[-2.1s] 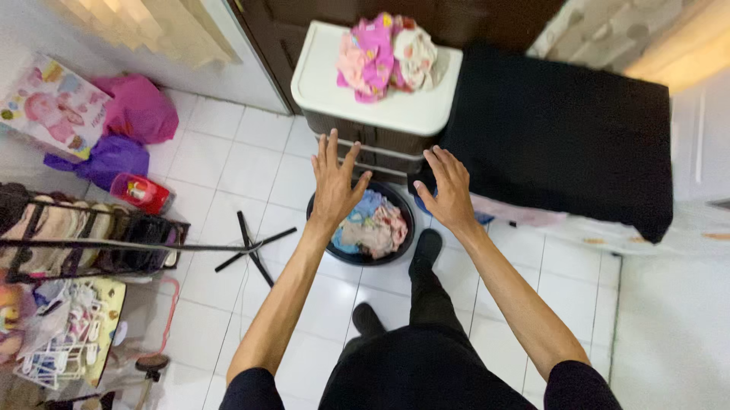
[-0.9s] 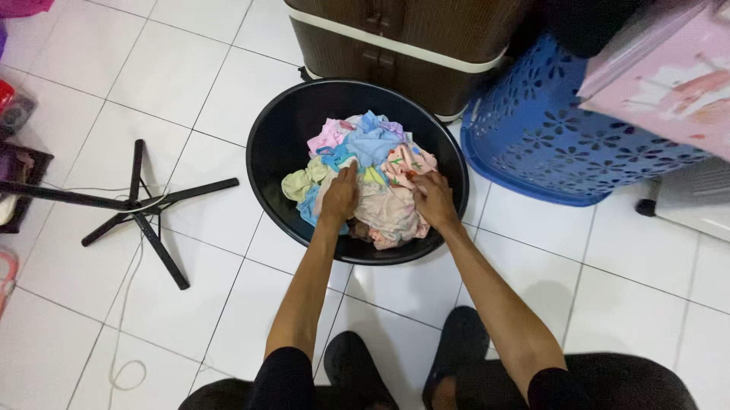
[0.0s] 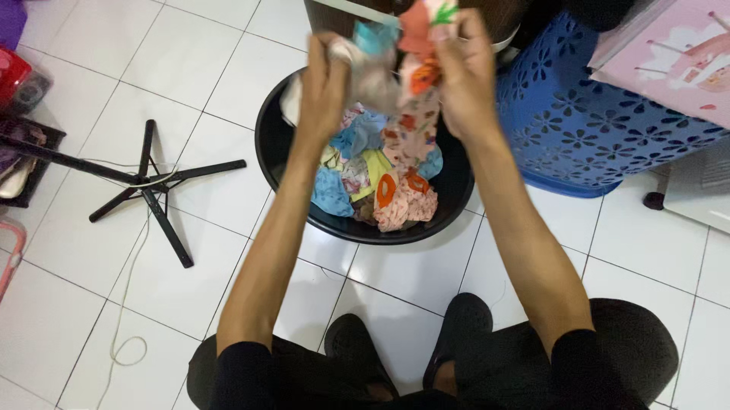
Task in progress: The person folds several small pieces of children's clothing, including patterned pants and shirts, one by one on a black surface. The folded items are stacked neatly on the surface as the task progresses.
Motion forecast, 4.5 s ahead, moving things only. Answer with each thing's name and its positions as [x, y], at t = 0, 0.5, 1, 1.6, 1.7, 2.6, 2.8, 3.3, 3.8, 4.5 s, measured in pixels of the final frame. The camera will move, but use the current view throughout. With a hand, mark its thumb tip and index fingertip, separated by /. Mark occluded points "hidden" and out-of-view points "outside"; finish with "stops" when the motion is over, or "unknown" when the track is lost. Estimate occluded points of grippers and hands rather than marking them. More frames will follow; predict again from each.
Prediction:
pink bear-print children's pants: [419, 85] [405, 93] [479, 113] outside outside hidden outside outside outside outside
beige garment with turquoise trim: [359, 71] [365, 140] [324, 1] hidden hidden hidden hidden outside outside outside
left hand: [342, 57]/[346, 48] [378, 82]/[380, 51] outside unknown
right hand: [437, 30]/[436, 33] [399, 120]/[407, 89] [523, 72]/[544, 36] unknown

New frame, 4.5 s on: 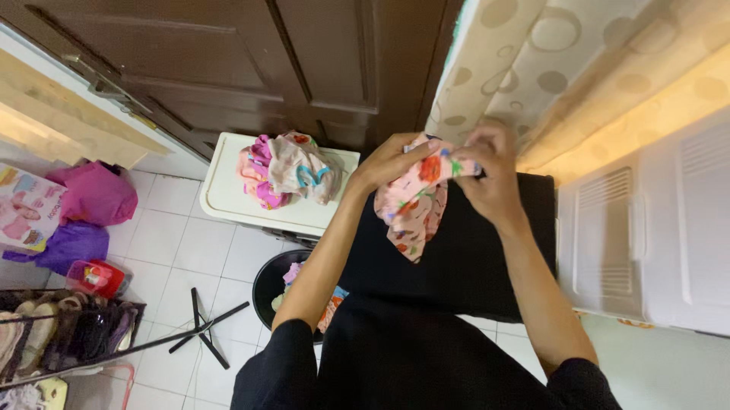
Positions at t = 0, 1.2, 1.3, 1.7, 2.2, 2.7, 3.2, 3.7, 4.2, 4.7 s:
pink bear-print children's pants: [415, 194] [595, 220] [582, 222] [565, 231] [479, 231] [411, 248] [409, 235] [416, 217] [411, 223] [408, 220]
left hand: [435, 145]/[435, 152] [538, 199]/[546, 188] [515, 185]/[525, 181] [587, 215]/[576, 192] [474, 175]/[471, 171] [339, 204]/[339, 207] [354, 187]/[350, 186] [360, 171]/[354, 172] [355, 210]/[346, 199] [346, 229]/[339, 224]
right hand: [453, 172]/[454, 152] [630, 186]/[632, 176] [632, 195]/[630, 186] [575, 204]/[568, 205] [513, 258]/[505, 245] [517, 263]/[519, 263] [525, 246]/[529, 244] [516, 217]/[522, 215] [482, 236]/[492, 216] [415, 279]/[415, 271]

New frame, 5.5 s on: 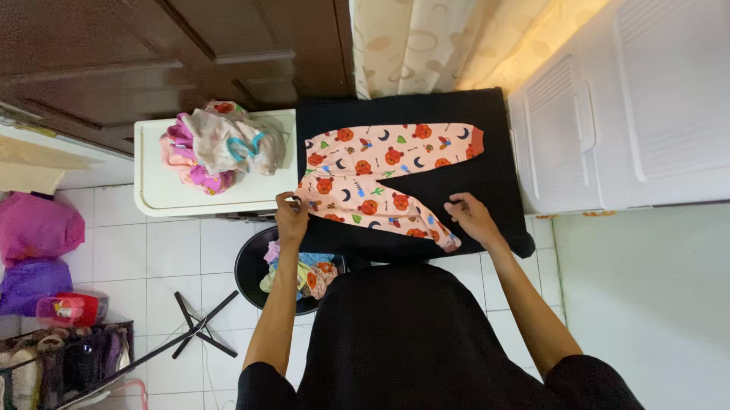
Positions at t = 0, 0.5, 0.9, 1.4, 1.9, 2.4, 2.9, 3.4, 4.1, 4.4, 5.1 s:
pink bear-print children's pants: [376, 179] [378, 176] [377, 173] [377, 171] [381, 168] [388, 169] [392, 164] [394, 150] [394, 150] [392, 149] [393, 182]
left hand: [305, 200]/[291, 194] [331, 212]/[331, 203] [339, 212]/[334, 198] [348, 216]/[335, 191] [308, 214]/[312, 196] [304, 206]/[305, 199] [307, 161]/[307, 156] [310, 140]/[308, 142] [325, 149]/[305, 139] [321, 149]/[309, 142] [314, 167]/[300, 167]
right hand: [445, 206]/[449, 199] [450, 219]/[450, 217] [431, 235]/[437, 232] [467, 191]/[469, 184] [462, 211]/[468, 193] [472, 203]/[472, 200] [478, 183]/[480, 190] [468, 139]/[469, 136] [466, 137]/[478, 119] [462, 132]/[469, 126] [475, 163]/[482, 161]

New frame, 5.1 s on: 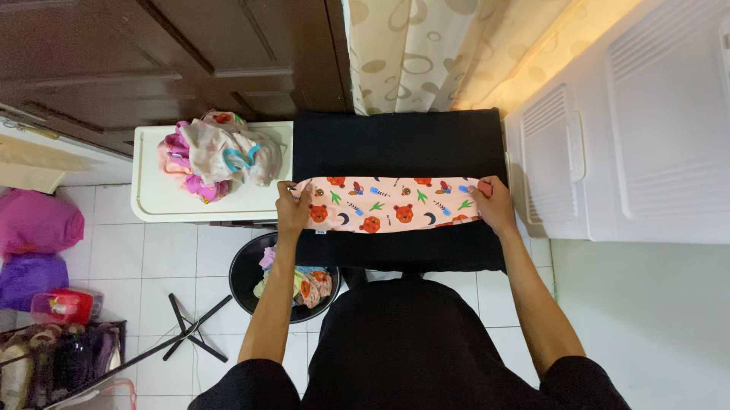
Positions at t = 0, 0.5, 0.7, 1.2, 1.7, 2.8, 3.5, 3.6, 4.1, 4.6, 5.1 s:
pink bear-print children's pants: [388, 204] [389, 210] [389, 210] [389, 210] [390, 206] [388, 212] [360, 213] stops
left hand: [310, 187]/[296, 186] [366, 213]/[361, 198] [388, 224]/[383, 200] [391, 226]/[379, 198] [310, 209]/[291, 200] [374, 222]/[374, 214] [371, 205]/[376, 198] [366, 203]/[372, 196] [357, 213]/[353, 193] [363, 218]/[361, 198] [358, 217]/[357, 198]
right hand: [470, 188]/[477, 186] [433, 208]/[440, 189] [383, 224]/[386, 200] [441, 215]/[456, 191] [473, 198]/[481, 198] [466, 213]/[476, 208] [384, 207]/[389, 189] [371, 225]/[374, 200] [386, 235]/[386, 220] [390, 242]/[389, 224] [400, 237]/[392, 225]

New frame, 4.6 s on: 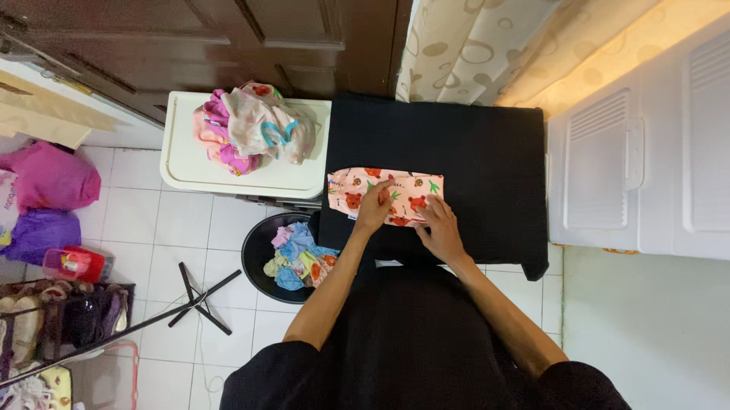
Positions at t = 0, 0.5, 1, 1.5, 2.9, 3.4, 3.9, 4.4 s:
left hand: [391, 199]/[392, 179] [386, 198]/[388, 178] [346, 188]/[348, 169] [339, 186]/[340, 171] [348, 183]/[326, 173] [354, 179]/[337, 158] [414, 179]/[411, 167] [436, 162]/[431, 163]
right hand: [417, 226]/[418, 208] [428, 222]/[421, 209] [391, 219]/[394, 197] [383, 220]/[394, 193] [351, 217]/[367, 184] [375, 214]/[388, 186] [407, 212]/[415, 221] [431, 211]/[440, 212]

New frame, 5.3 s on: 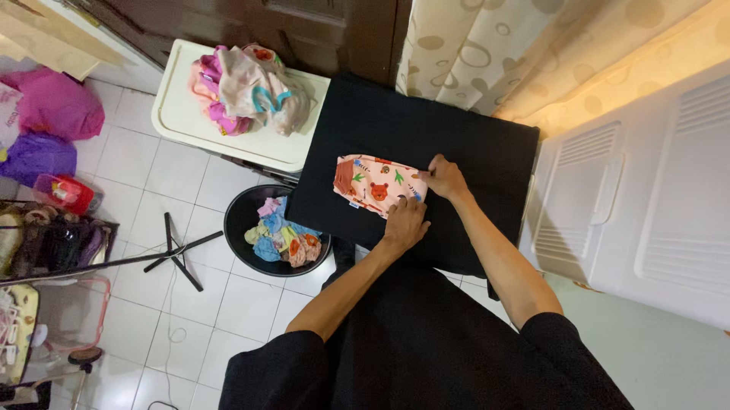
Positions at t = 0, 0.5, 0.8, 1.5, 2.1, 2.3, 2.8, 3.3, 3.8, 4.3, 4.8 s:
pink bear-print children's pants: [380, 186] [373, 183] [356, 181] [346, 187] [353, 186] [355, 183] [396, 187] [403, 191] stops
left hand: [427, 225]/[420, 209] [397, 207]/[391, 198] [356, 198]/[354, 196] [332, 199]/[313, 198] [339, 194]/[337, 201] [338, 186]/[337, 192] [381, 160]/[381, 159] [376, 196]/[369, 192] [381, 195]/[374, 195] [375, 194]/[368, 197] [376, 197]/[371, 201]
right hand: [420, 174]/[434, 171] [409, 158]/[404, 157] [380, 157]/[378, 154] [340, 155]/[341, 154] [347, 171]/[353, 171] [352, 166]/[360, 168] [409, 179]/[413, 171] [414, 207]/[423, 209] [425, 201]/[425, 204] [434, 204]/[438, 208] [419, 209]/[423, 215]

